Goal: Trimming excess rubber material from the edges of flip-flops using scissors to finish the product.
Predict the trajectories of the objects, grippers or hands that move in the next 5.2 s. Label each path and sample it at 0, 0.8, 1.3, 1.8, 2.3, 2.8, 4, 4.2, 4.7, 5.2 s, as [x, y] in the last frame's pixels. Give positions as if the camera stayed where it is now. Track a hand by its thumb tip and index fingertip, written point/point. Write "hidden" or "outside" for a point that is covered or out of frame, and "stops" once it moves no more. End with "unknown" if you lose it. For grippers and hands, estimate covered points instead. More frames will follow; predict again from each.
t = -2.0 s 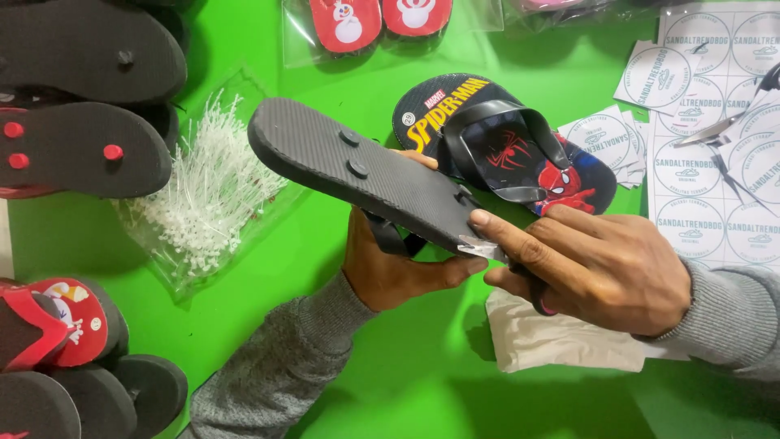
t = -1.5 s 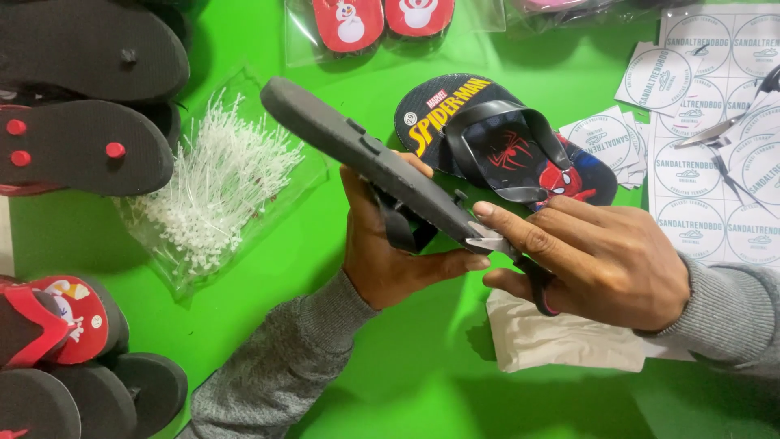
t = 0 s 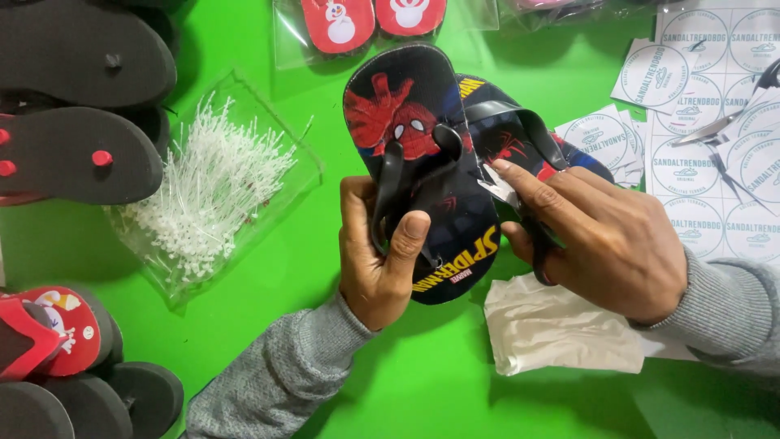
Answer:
black Spider-Man flip-flop: [420, 174] [438, 194] [431, 174] [413, 229] [397, 252] [398, 254] [392, 260] stops
scissors with black and red handles: [522, 213] [526, 213] [532, 203] [534, 222] [510, 247] [491, 259] [464, 278] [460, 278] [453, 282] [453, 284]
left hand: [420, 217]/[397, 199] [434, 238]/[417, 219] [388, 188]/[405, 165] [391, 198]/[414, 178] [386, 215]/[419, 203] [389, 215]/[421, 206] [391, 218]/[422, 214] stops
right hand: [509, 223]/[503, 164] [569, 232]/[518, 168] [507, 207]/[507, 155] [539, 219]/[529, 187] [525, 210]/[473, 200] [536, 216]/[464, 219] [502, 238]/[441, 228] [491, 242]/[447, 223] [484, 250]/[448, 229] [482, 257]/[449, 233]

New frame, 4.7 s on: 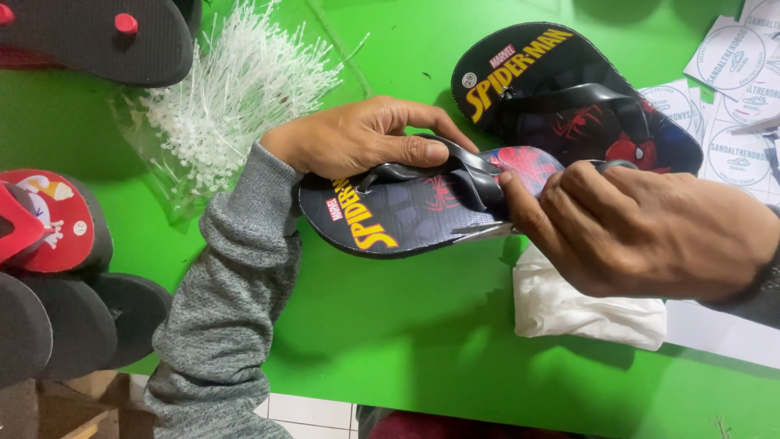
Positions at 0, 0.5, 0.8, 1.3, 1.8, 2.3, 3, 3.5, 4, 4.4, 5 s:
black Spider-Man flip-flop: [433, 200] [434, 201] [435, 197] [431, 197] [430, 197] [428, 195] [434, 194] [443, 192] [450, 187] [452, 181] [465, 57]
scissors with black and red handles: [505, 228] [505, 230] [511, 220] [485, 233] [473, 238] [460, 241] [426, 256] [415, 262] [397, 259] [394, 258] [595, 171]
left hand: [447, 152]/[471, 158] [447, 155]/[471, 158] [449, 148]/[474, 155] [446, 150]/[471, 156] [444, 149]/[473, 154] [443, 151]/[473, 153] [449, 154]/[476, 156] [450, 151]/[478, 151] [454, 147]/[480, 144] [453, 141]/[476, 136] [441, 64]/[411, 4]
right hand: [545, 198]/[510, 172] [543, 205]/[511, 176] [522, 204]/[494, 155] [524, 220]/[452, 204] [510, 221]/[444, 202] [493, 224]/[438, 204] [466, 243]/[408, 216] [458, 239]/[397, 211] [469, 251]/[384, 212] [460, 252]/[383, 214] [525, 202]/[561, 111]

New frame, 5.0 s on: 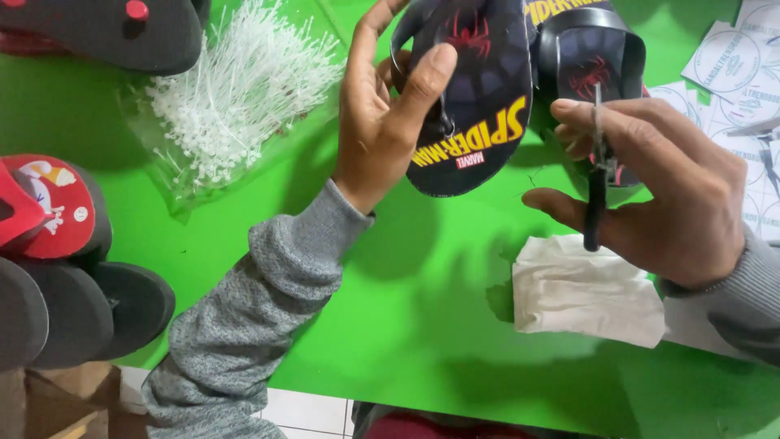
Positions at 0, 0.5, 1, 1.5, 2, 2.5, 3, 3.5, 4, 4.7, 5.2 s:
black Spider-Man flip-flop: [469, 55] [502, 84] [485, 81] [470, 64] [493, 45] [517, 40] [458, 60] [397, 48] [401, 40] [399, 41] [408, 52]
scissors with black and red handles: [597, 171] [550, 185] [551, 189] [542, 190] [552, 176] [578, 155] [558, 162] [544, 182] stops
left hand: [446, 61]/[416, 1] [504, 104]/[460, 29] [489, 103]/[435, 30] [445, 89]/[409, 10] [429, 122]/[437, 6] [454, 101]/[443, 23] [464, 139]/[459, 52] [455, 125]/[456, 68] [463, 123]/[469, 74] [468, 133]/[459, 78] [476, 144]/[457, 74]
right hand: [527, 201]/[565, 110] [508, 208]/[518, 150] [502, 207]/[517, 151] [515, 181]/[514, 145] [509, 181]/[531, 128] [519, 164]/[559, 109] [529, 170]/[539, 120] [508, 186]/[521, 129] [514, 180]/[524, 128] [518, 185]/[524, 129] [514, 191]/[529, 125]

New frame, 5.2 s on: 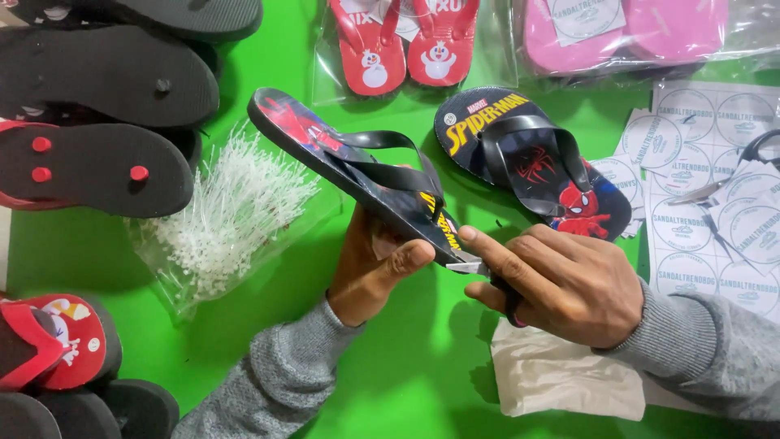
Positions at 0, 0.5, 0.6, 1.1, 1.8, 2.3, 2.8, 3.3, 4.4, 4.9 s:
black Spider-Man flip-flop: [362, 174] [351, 169] [351, 169] [357, 168] [363, 168] [368, 178] [400, 186] [488, 246] [442, 157] [410, 199]
scissors with black and red handles: [494, 274] [497, 265] [498, 263] [497, 267] [497, 270] [504, 257] [511, 251] [603, 188] [572, 194] [521, 258]
left hand: [426, 248]/[410, 181] [419, 238]/[397, 171] [419, 238]/[396, 171] [423, 239]/[401, 173] [428, 245]/[403, 188] [386, 257]/[415, 164] [408, 258]/[441, 218] [470, 303]/[466, 312] [406, 210]/[340, 132] [417, 232]/[382, 158]
right hand: [470, 282]/[469, 229] [474, 269]/[471, 222] [477, 265]/[472, 221] [474, 269]/[470, 225] [471, 279]/[471, 226] [471, 274]/[482, 216] [476, 268]/[487, 209] [532, 227]/[556, 115] [519, 217]/[534, 168] [488, 261]/[495, 235]

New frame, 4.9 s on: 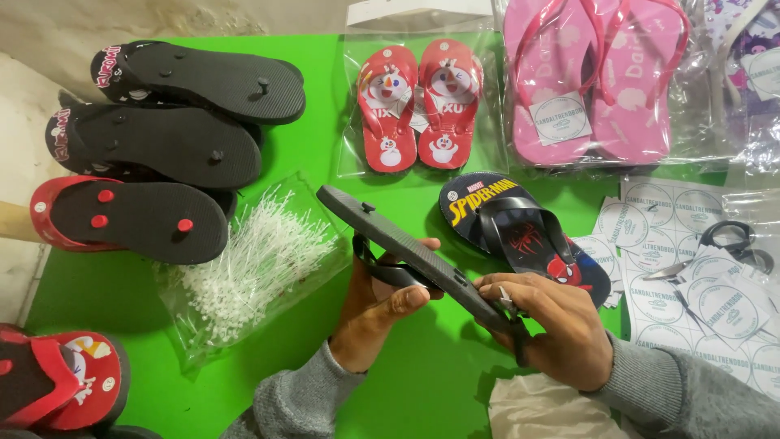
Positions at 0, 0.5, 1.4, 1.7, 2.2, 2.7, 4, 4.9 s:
black Spider-Man flip-flop: [417, 261] [404, 254] [398, 246] [401, 243] [378, 234] [372, 228] [387, 232] [390, 234]
scissors with black and red handles: [514, 320] [505, 318] [509, 311] [513, 312] [505, 316] [491, 316] stops
left hand: [423, 290]/[394, 224] [421, 294]/[403, 241] [424, 290]/[397, 228] [429, 292]/[405, 244] [412, 278]/[376, 215] [402, 265]/[353, 208] [410, 271]/[362, 223] [413, 273]/[362, 221]
right hand: [485, 321]/[491, 297] [477, 328]/[480, 298] [478, 323]/[481, 291] [474, 328]/[481, 290] [474, 343]/[480, 289] [474, 332]/[471, 281] [473, 342]/[478, 283] [470, 346]/[476, 284]

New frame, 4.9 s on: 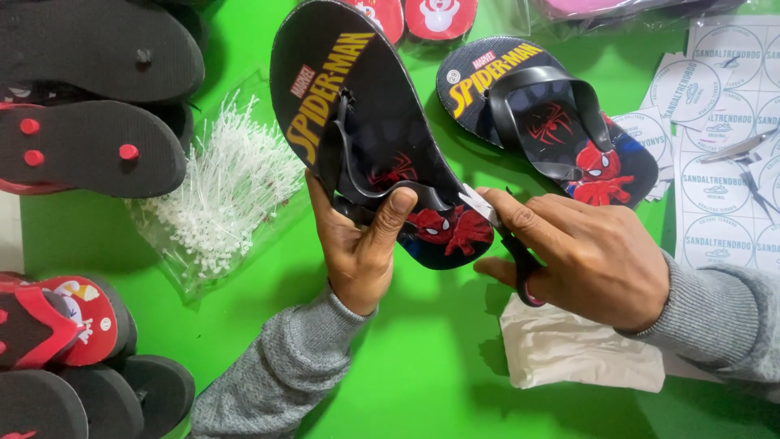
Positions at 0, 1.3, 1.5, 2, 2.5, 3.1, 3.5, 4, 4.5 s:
black Spider-Man flip-flop: [374, 140] [344, 133] [345, 135] [351, 134] [352, 139] [352, 136] [349, 135] [355, 139] [338, 131]
left hand: [406, 187]/[338, 126] [373, 170]/[306, 121] [380, 175]/[307, 125] [381, 175]/[316, 130] [377, 177]/[317, 138] [378, 177]/[319, 136] [378, 177]/[316, 136] [384, 181]/[318, 135] [368, 175]/[316, 133]

